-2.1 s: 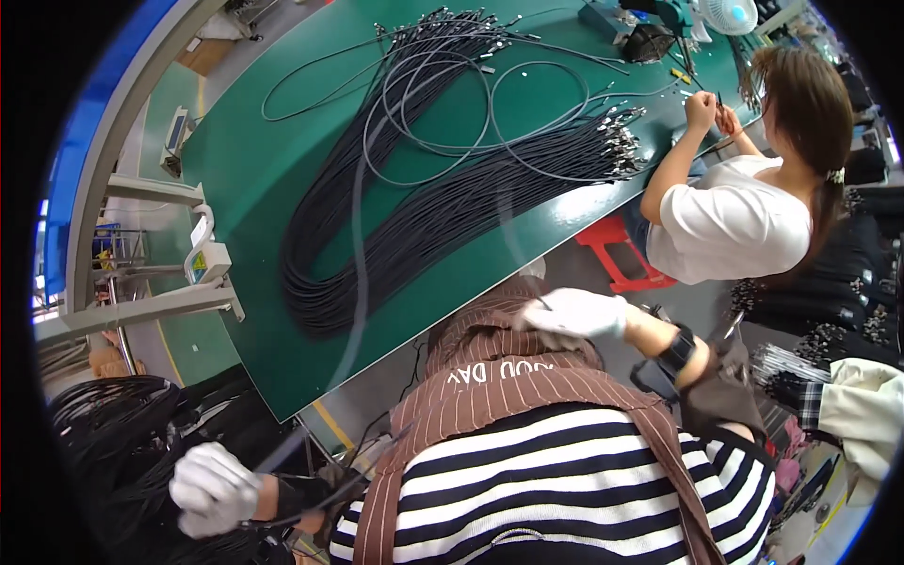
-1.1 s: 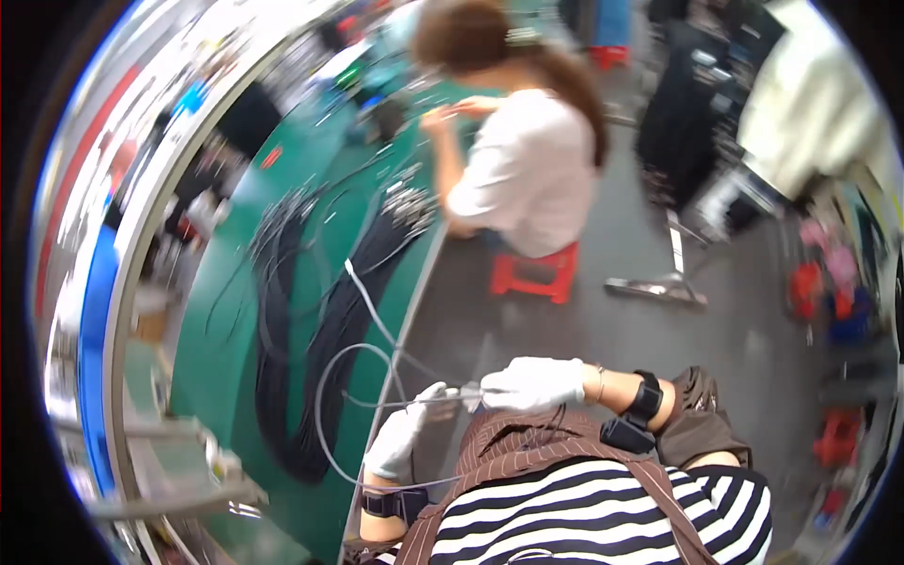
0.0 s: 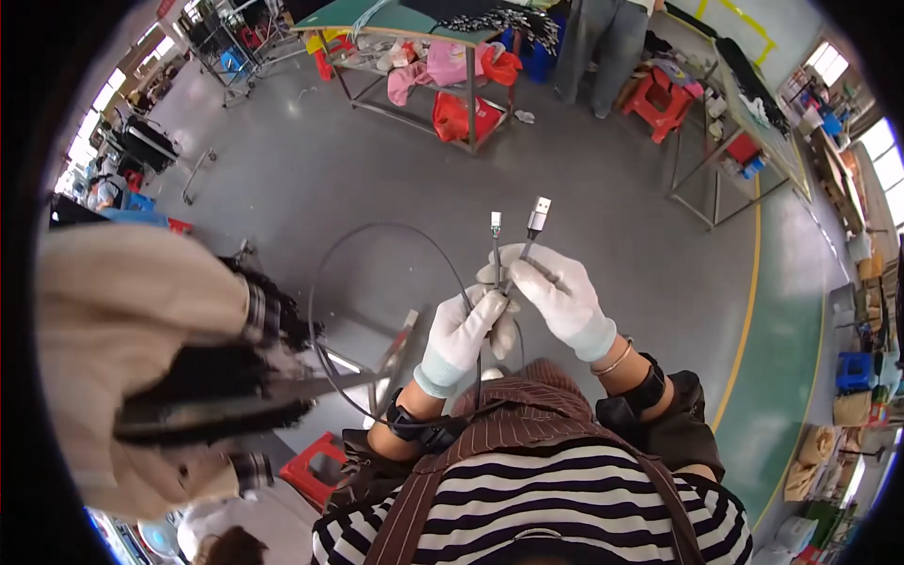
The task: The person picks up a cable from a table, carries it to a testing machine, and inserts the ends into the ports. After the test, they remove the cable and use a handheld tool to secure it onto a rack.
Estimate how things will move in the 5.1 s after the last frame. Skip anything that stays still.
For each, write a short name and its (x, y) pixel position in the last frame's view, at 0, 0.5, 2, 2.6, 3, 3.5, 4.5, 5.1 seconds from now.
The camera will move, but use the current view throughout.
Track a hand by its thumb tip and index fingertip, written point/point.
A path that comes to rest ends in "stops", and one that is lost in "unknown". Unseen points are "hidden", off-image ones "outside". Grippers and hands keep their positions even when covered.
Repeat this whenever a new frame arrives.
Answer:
grey braided USB cable: (353, 403) (391, 110) (203, 89) (165, 90) (162, 89) (154, 92) (165, 70) (173, 55)
left hand: (493, 294)/(510, 309) (346, 116)/(352, 112) (205, 94)/(212, 95) (171, 89)/(173, 90) (168, 82)/(169, 82) (160, 85)/(160, 86) (164, 69)/(165, 69) (177, 54)/(178, 54)
right hand: (515, 263)/(491, 261) (399, 40)/(389, 52) (198, 78)/(203, 79) (181, 67)/(181, 71) (172, 75)/(174, 78) (162, 86)/(163, 86) (169, 67)/(168, 68) (191, 28)/(193, 28)

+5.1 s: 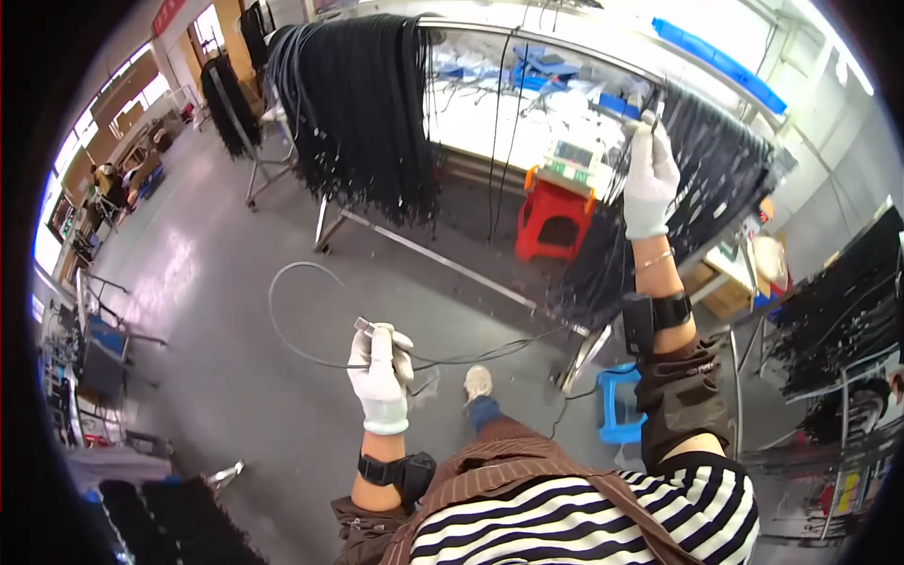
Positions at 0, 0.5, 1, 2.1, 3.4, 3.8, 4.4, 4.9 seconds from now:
grey braided USB cable: (346, 366) (384, 159) (483, 179) (530, 170) (528, 170) (529, 170) (532, 169) (518, 158)
left hand: (374, 328)/(386, 327) (419, 158)/(424, 163) (506, 187)/(506, 192) (549, 178)/(549, 185) (548, 177)/(549, 184) (549, 176)/(549, 184) (550, 173)/(550, 183) (545, 165)/(547, 175)
right hand: (646, 127)/(637, 120) (469, 22)/(478, 27) (566, 174)/(563, 177) (584, 193)/(578, 197) (588, 189)/(578, 196) (587, 189)/(577, 196) (575, 208)/(568, 215) (534, 202)/(534, 208)

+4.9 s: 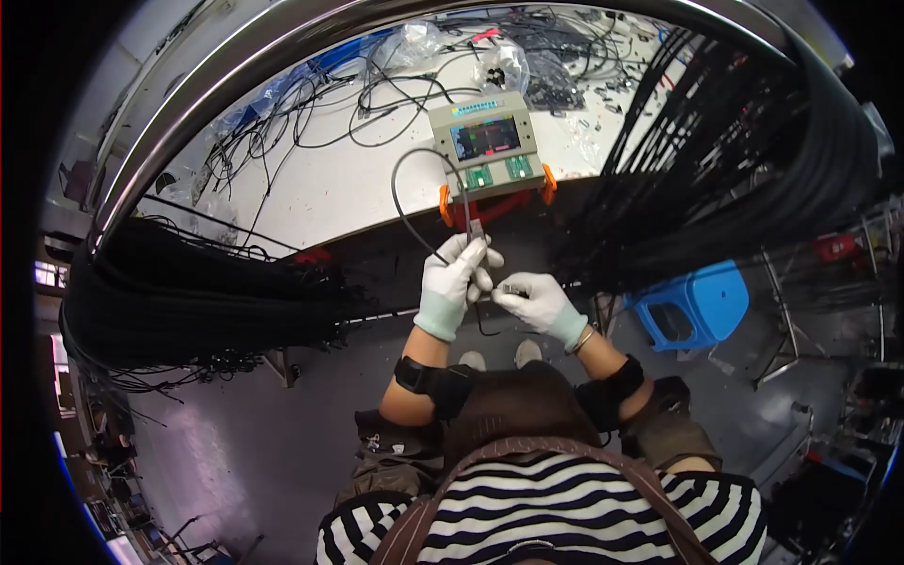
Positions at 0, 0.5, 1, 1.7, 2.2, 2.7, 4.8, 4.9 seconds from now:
grey braided USB cable: (425, 246) (416, 297) (603, 368) (752, 327) (737, 252) (746, 168) (857, 178) (859, 181)
blue-handled cutting pliers: hidden hidden hidden (697, 150) (697, 150) (672, 147) (881, 242) (882, 242)
left hand: (478, 240)/(488, 247) (488, 302)/(499, 310) (661, 382)/(665, 369) (769, 341)/(761, 347) (751, 271)/(747, 273) (760, 207)/(757, 210) (859, 196)/(859, 198) (860, 197)/(861, 199)
right hand: (497, 297)/(499, 295) (504, 348)/(507, 344) (711, 374)/(702, 365) (786, 295)/(781, 286) (683, 176)/(681, 159) (659, 175)/(657, 156) (860, 248)/(861, 228) (861, 248)/(862, 228)

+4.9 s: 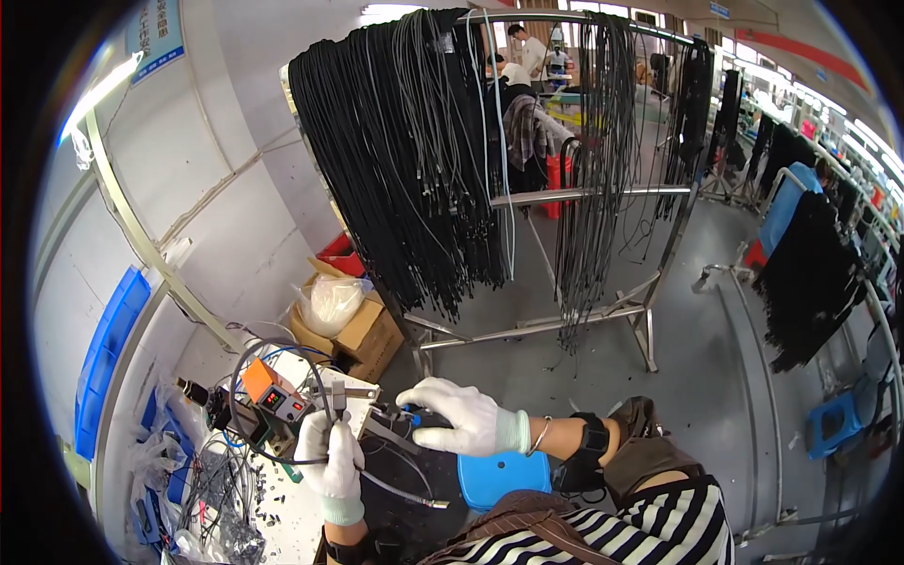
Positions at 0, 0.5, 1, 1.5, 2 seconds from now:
grey braided USB cable: (292, 462) (298, 461) (310, 441) (332, 441) (334, 437)
blue-handled cutting pliers: (405, 418) (403, 411) (390, 406) (395, 417) (397, 412)
left hand: (336, 422)/(341, 420) (347, 418)/(351, 412) (354, 409)/(356, 399) (368, 419)/(369, 407) (371, 420)/(371, 409)

